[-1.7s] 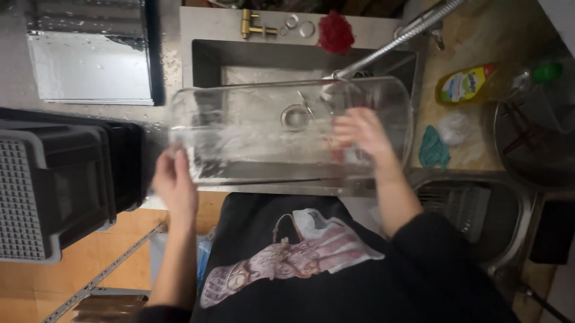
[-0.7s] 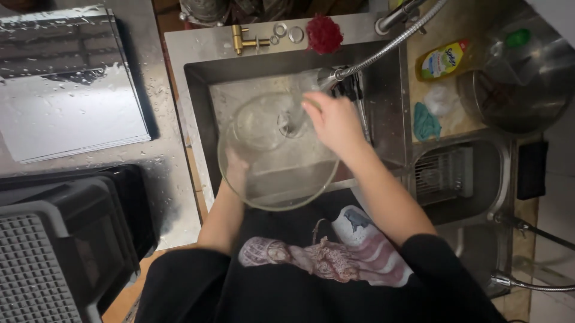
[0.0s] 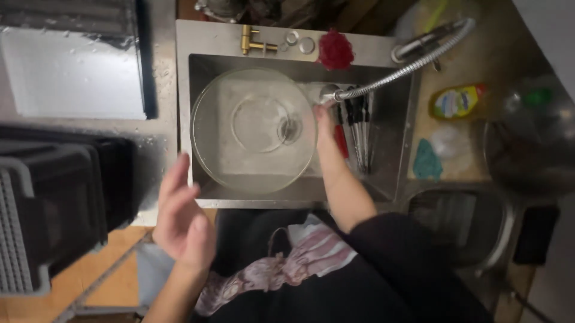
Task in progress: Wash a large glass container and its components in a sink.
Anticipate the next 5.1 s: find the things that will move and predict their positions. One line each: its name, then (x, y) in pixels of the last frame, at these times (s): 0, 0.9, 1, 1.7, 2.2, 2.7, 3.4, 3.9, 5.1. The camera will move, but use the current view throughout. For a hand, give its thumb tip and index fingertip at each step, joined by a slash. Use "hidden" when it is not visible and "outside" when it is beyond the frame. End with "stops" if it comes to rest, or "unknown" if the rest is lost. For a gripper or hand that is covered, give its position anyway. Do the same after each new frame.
large clear glass jar: (255, 130) (254, 139) (254, 139) (259, 137) (264, 128) (263, 132) (268, 131) (259, 135) (260, 140)
chrome faucet spray head with flexible hose: (332, 95) (329, 101) (331, 103) (334, 103) (331, 108) (329, 116) (315, 98) (313, 114) (340, 139)
left hand: (200, 214)/(191, 181) (238, 187)/(237, 173) (250, 170)/(250, 155) (299, 88)/(312, 88) (294, 119)/(296, 111) (301, 123)/(299, 120) (268, 109)/(265, 104) (259, 153)/(256, 135) (274, 153)/(278, 139)
right hand: (326, 109)/(316, 106) (332, 102)/(332, 90) (316, 116)/(326, 95) (319, 109)/(329, 83) (318, 111)/(333, 91) (317, 117)/(329, 98) (300, 105)/(308, 93) (292, 119)/(296, 110) (324, 147)/(342, 124)

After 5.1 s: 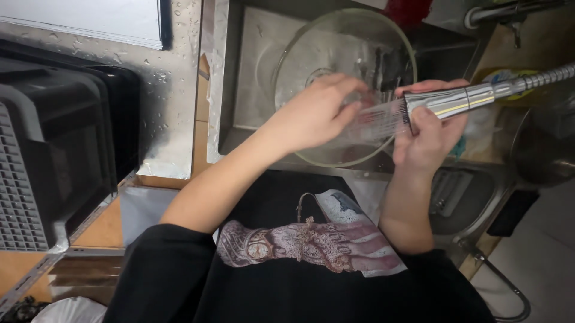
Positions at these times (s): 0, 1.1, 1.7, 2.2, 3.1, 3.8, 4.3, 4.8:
large clear glass jar: (341, 88) (347, 100) (340, 91) (326, 100) (361, 129) (343, 132) (341, 111) (346, 117)
chrome faucet spray head with flexible hose: (442, 103) (466, 111) stops
left hand: (357, 108)/(363, 90) (288, 85)/(287, 65) (263, 46)/(274, 37) (251, 89)/(259, 89) (213, 103)/(227, 110) (195, 117)/(155, 117) (243, 126)/(181, 124) (268, 142)/(196, 146)
right hand: (419, 109)/(446, 84) (401, 93)/(415, 88) (387, 105)/(407, 75) (383, 64)/(379, 42) (474, 103)/(458, 84) (414, 103)/(388, 93) (395, 86)/(362, 81) (390, 78)/(356, 78)

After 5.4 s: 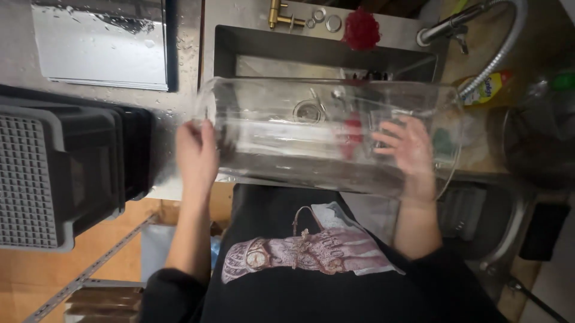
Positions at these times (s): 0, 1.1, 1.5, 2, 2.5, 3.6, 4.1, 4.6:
large clear glass jar: (328, 135) (289, 114) (284, 113) (295, 118) (293, 118) (294, 113) (300, 109) (299, 104)
chrome faucet spray head with flexible hose: (378, 99) (378, 99) (378, 99) (392, 123) (389, 92) (355, 98) (364, 106) (371, 104)
left hand: (208, 124)/(199, 126) (248, 98)/(260, 96) (240, 120)/(235, 90) (284, 130)/(277, 114) (287, 131)/(279, 114) (309, 136)/(313, 118) (335, 115)/(349, 84) (316, 95)/(319, 86)
right hand: (412, 126)/(399, 117) (342, 91)/(341, 84) (391, 132)/(420, 129) (382, 113)/(393, 103) (380, 91)/(396, 62) (359, 105)/(379, 74) (355, 106)/(374, 75) (354, 105)/(373, 76)

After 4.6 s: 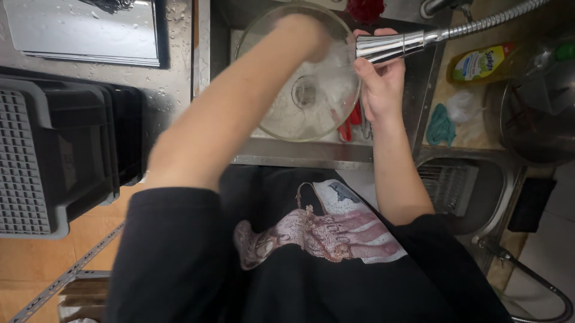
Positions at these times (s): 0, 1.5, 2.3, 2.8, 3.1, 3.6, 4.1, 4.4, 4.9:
large clear glass jar: (296, 74) (300, 81) (299, 85) (298, 86) (297, 84) (291, 75) (289, 90) (276, 78) (291, 97)
chrome faucet spray head with flexible hose: (386, 45) (389, 58) (389, 55) (391, 57) (389, 54) (388, 54) (382, 61) (378, 63) (372, 55)
left hand: (315, 62)/(317, 54) (316, 145)/(319, 135) (310, 152)/(311, 144) (293, 154)/(294, 147) (308, 150)/(299, 145) (321, 142)/(310, 140) (304, 155)/(299, 152) (283, 153)/(263, 139) (294, 174)/(284, 159)
right hand: (358, 66)/(379, 35) (362, 69)/(389, 43) (362, 68)/(390, 41) (363, 68)/(388, 43) (362, 69)/(387, 44) (362, 67)/(384, 46) (359, 69)/(380, 47) (356, 72)/(377, 48) (353, 73)/(371, 41)

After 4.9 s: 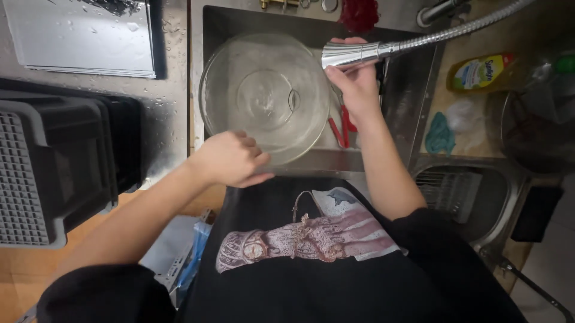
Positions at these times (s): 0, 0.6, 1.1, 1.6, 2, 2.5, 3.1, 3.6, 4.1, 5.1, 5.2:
large clear glass jar: (265, 99) (261, 99) (262, 97) (263, 98) (267, 90) (255, 100) (304, 142) (303, 115) (317, 95) (365, 107) (357, 110)
chrome faucet spray head with flexible hose: (349, 55) (357, 66) (358, 89) stops
chrome faucet lever handle: (460, 19) (460, 19) (460, 19) outside (471, 4) stops
left hand: (270, 175)/(260, 161) (262, 172)/(252, 158) (309, 153)/(299, 136) (306, 148)/(294, 133) (305, 146)/(294, 135) (180, 117)/(168, 106) (231, 99)/(239, 105) (224, 102)/(234, 109) (217, 104)/(230, 110) (245, 89)/(288, 94) (227, 87)/(266, 94)
right hand: (330, 72)/(347, 40) (338, 84)/(353, 56) (412, 82)/(423, 69) outside (457, 63)/(459, 65) (267, 175)/(268, 156) (322, 196)/(320, 188) (277, 174)/(290, 167) (308, 145)/(313, 144) (433, 230)/(429, 216) (424, 216)/(425, 209)

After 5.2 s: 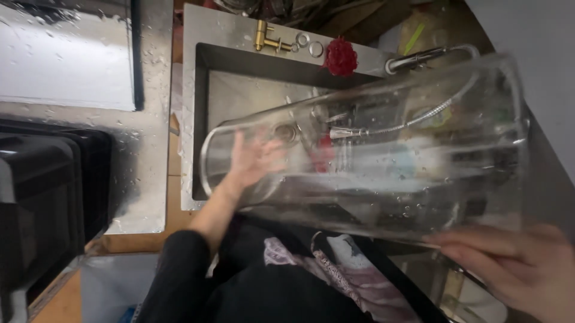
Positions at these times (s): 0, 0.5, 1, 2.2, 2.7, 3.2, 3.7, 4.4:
large clear glass jar: (368, 153) (308, 153) (301, 150) (335, 135) (346, 137) (314, 166) (300, 182) (367, 171)
left hand: (235, 129)/(273, 134) (194, 167)/(196, 117) (191, 113)/(201, 116) (368, 172)/(316, 96) (375, 174)/(330, 127) (314, 237)/(272, 142) (308, 283)/(254, 166) (196, 156)/(207, 102)
right hand: (444, 244)/(441, 238) (399, 200)/(394, 201) (383, 166)/(378, 171) (410, 148)/(383, 135) (416, 142)/(391, 142) (427, 150)/(380, 139) (423, 164)/(386, 155) (477, 219)/(472, 218)

